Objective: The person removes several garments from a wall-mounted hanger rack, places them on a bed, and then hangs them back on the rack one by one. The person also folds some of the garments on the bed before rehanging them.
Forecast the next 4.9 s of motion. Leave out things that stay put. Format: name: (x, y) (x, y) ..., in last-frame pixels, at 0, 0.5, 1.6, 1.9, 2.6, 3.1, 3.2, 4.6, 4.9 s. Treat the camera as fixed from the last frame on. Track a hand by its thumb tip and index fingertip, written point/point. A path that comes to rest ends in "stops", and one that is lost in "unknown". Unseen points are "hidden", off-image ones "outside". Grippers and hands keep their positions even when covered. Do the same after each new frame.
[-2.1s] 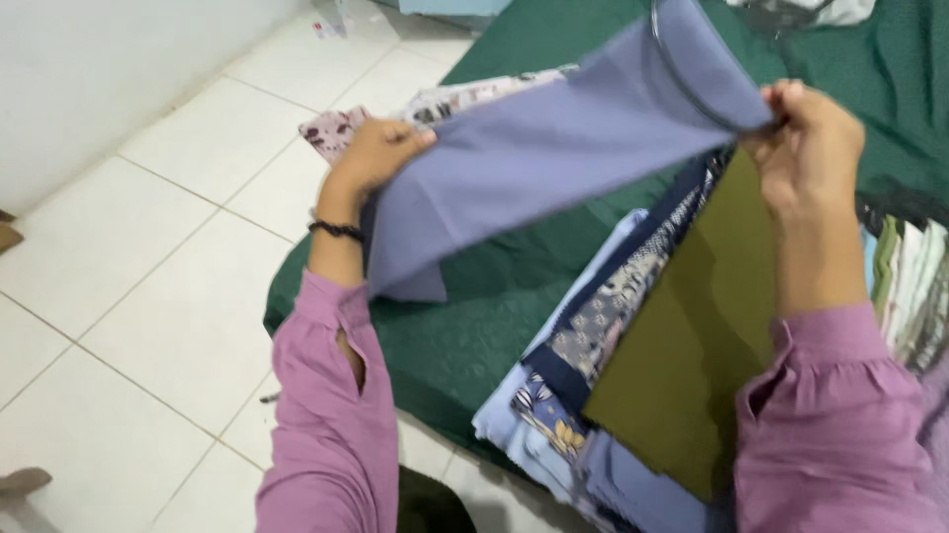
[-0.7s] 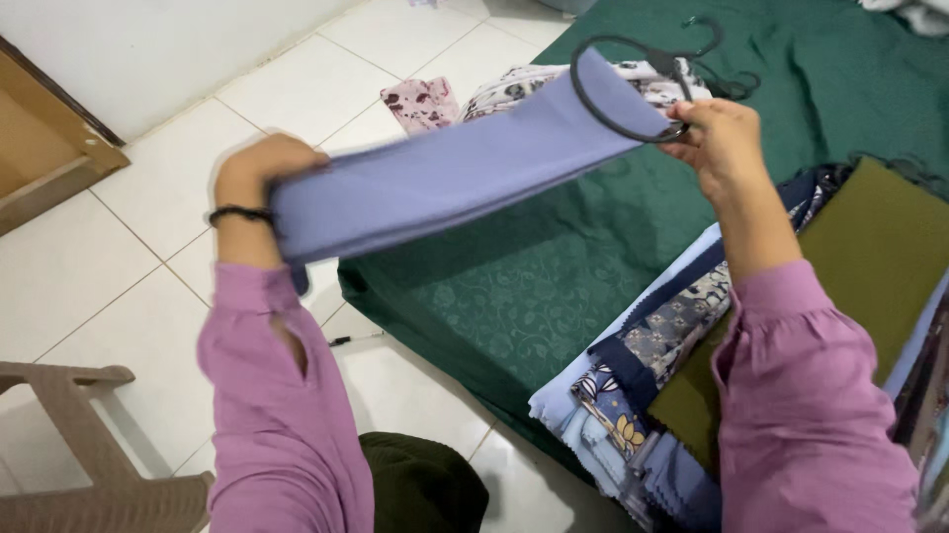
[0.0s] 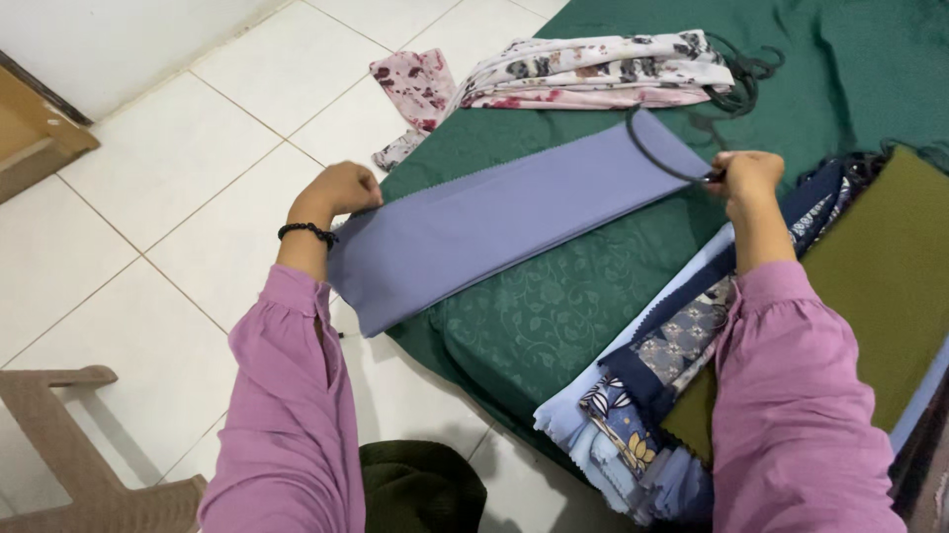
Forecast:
periwinkle blue scarf on black ring hanger: (504, 216) (508, 222) (490, 203) (496, 206) (495, 206) (455, 224) stops
olive green scarf on black ring hanger: (860, 281) (860, 281) (860, 281) (860, 281) (860, 281) (860, 281) (860, 281) outside (921, 379)
left hand: (379, 200)/(380, 199) (421, 227)/(412, 217) (528, 244)/(515, 220) (528, 251)/(523, 245) (558, 251)/(540, 197) (678, 300)/(672, 247) (705, 311)/(700, 261) (872, 254)/(857, 238) (846, 253)/(820, 258)
right hand: (723, 153)/(718, 158) (705, 175)/(714, 171) (700, 179)/(714, 181) (707, 177)/(715, 182) (711, 182)/(730, 183) (908, 222)/(928, 226) outside outside (938, 277)/outside

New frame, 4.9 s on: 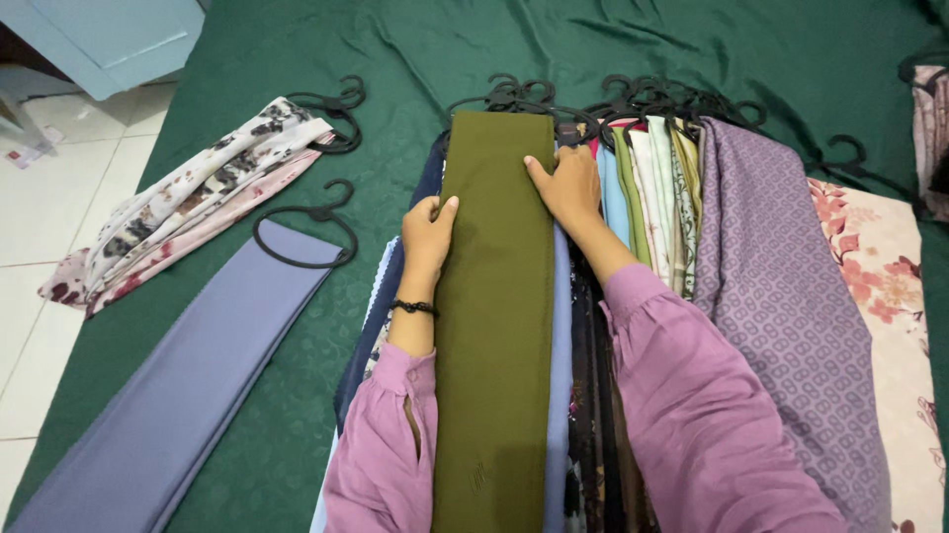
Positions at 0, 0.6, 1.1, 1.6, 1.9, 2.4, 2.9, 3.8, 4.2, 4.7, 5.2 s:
olive green scarf on black ring hanger: (497, 311) (480, 328) (471, 326) (464, 324) (429, 347) (352, 386) (332, 376) (205, 305) (210, 429) (268, 401) (291, 371)
left hand: (452, 198)/(447, 211) (403, 253)/(419, 246) (385, 300)/(396, 287) (346, 271)/(337, 259) (258, 262)/(267, 254) (136, 273)/(151, 276) (208, 312)/(242, 284) outside/(36, 372) outside/(66, 513) (164, 428)/(136, 451) (225, 272)/(189, 261)
right hand: (531, 162)/(555, 163) (493, 208)/(522, 211) (469, 136)/(479, 121) (427, 129)/(424, 139) (340, 134)/(340, 150) (210, 193)/(204, 177) (149, 122)/(179, 132) (421, 44)/(425, 64) (310, 196)/(319, 209) (340, 222)/(351, 234) (350, 207)/(361, 209)

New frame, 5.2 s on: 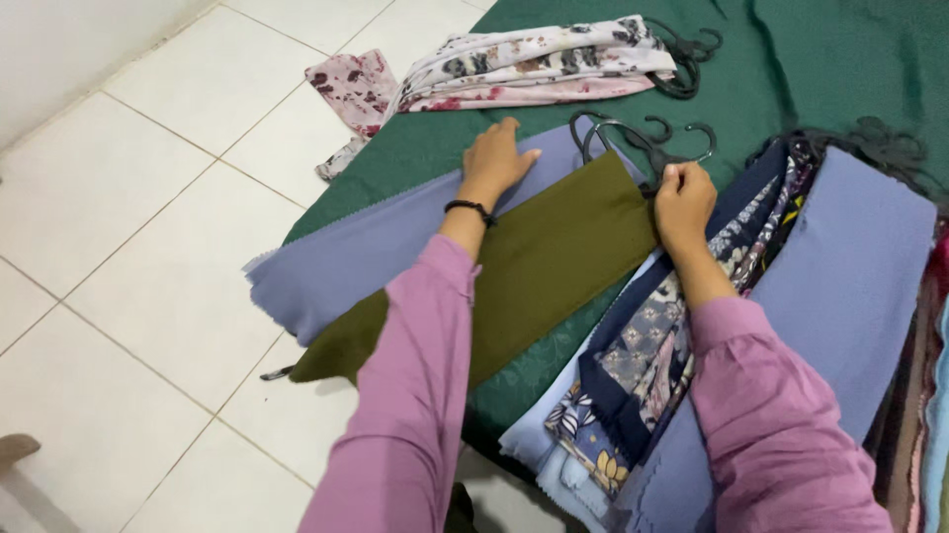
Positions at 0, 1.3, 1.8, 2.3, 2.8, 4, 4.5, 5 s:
periwinkle blue scarf on black ring hanger: (412, 225) (369, 222) (400, 203) (389, 207) (387, 202) (381, 187) stops
olive green scarf on black ring hanger: (504, 266) (500, 270) (490, 275) (490, 269) (492, 276) (524, 273) (528, 253) (481, 261)
left hand: (536, 155)/(511, 129) (438, 14)/(425, 31) (395, 103)/(394, 122) (368, 200)/(346, 187) (335, 221)/(321, 226) (500, 225)/(484, 187) (474, 285)/(478, 271) (451, 269)/(466, 259)
right hand: (668, 167)/(670, 174) (665, 144)/(666, 150) (661, 148)/(662, 156) (656, 145)/(660, 153) (663, 146)/(668, 154) (695, 139)/(693, 131) (712, 88)/(716, 79) (632, 125)/(649, 148)

